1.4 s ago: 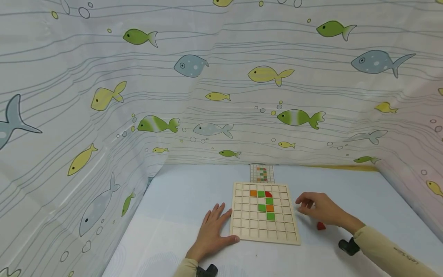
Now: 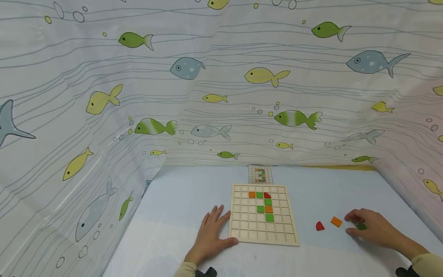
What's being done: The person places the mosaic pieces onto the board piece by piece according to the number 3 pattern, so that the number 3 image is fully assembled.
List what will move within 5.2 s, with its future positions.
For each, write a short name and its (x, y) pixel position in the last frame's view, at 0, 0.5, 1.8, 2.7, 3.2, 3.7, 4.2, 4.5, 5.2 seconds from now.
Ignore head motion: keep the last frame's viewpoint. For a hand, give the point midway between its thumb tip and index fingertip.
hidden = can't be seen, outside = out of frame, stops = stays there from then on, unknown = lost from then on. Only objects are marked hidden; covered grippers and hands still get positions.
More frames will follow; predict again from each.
red quarter-circle mosaic tile: (320, 226) (320, 226) (320, 228) (315, 232) (313, 233) (311, 235) (311, 235) (311, 235) (305, 228)
green square mosaic tile: (361, 227) (363, 228) hidden hidden (356, 234) stops
right hand: (343, 227) (353, 230) (313, 232) (311, 233) (308, 235) (308, 239) (308, 239) (308, 239) (302, 232)

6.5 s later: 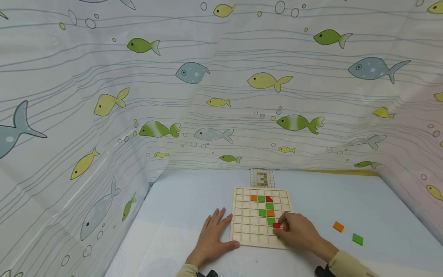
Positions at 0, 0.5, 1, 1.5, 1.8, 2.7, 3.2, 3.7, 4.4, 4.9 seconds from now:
right hand: (273, 230) (269, 232) (268, 232) (268, 233) (269, 232) (268, 231) (268, 230) (269, 228) (319, 219) (344, 233)

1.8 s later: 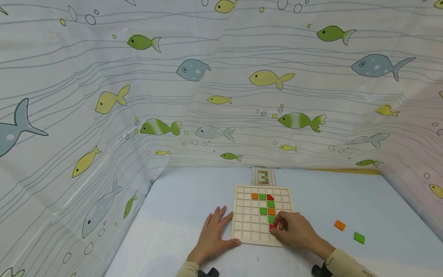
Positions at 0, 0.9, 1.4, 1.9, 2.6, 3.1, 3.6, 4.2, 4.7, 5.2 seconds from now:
right hand: (270, 230) (269, 229) (269, 229) (270, 226) (321, 218) (346, 232) (350, 235) (360, 240) (357, 238) (357, 234)

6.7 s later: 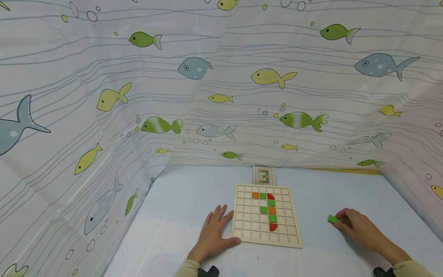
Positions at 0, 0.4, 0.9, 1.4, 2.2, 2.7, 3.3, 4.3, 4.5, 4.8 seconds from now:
green square mosaic tile: (333, 220) (326, 217) (296, 217) (272, 220) (265, 225) stops
right hand: (333, 222) (326, 219) (295, 219) (271, 223) (264, 229) (262, 229) (262, 230) (305, 216) (318, 218) (324, 224)

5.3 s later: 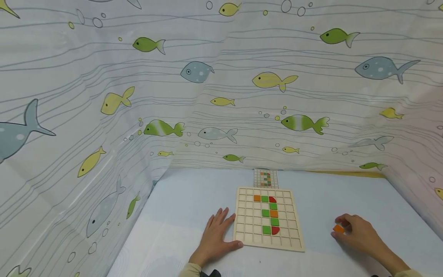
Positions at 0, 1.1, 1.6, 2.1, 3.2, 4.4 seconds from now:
orange square mosaic tile: (338, 229) (339, 230) (321, 225) (294, 220) (261, 228) (258, 229)
right hand: (331, 230) (339, 232) (320, 227) (293, 221) (259, 230) (256, 232)

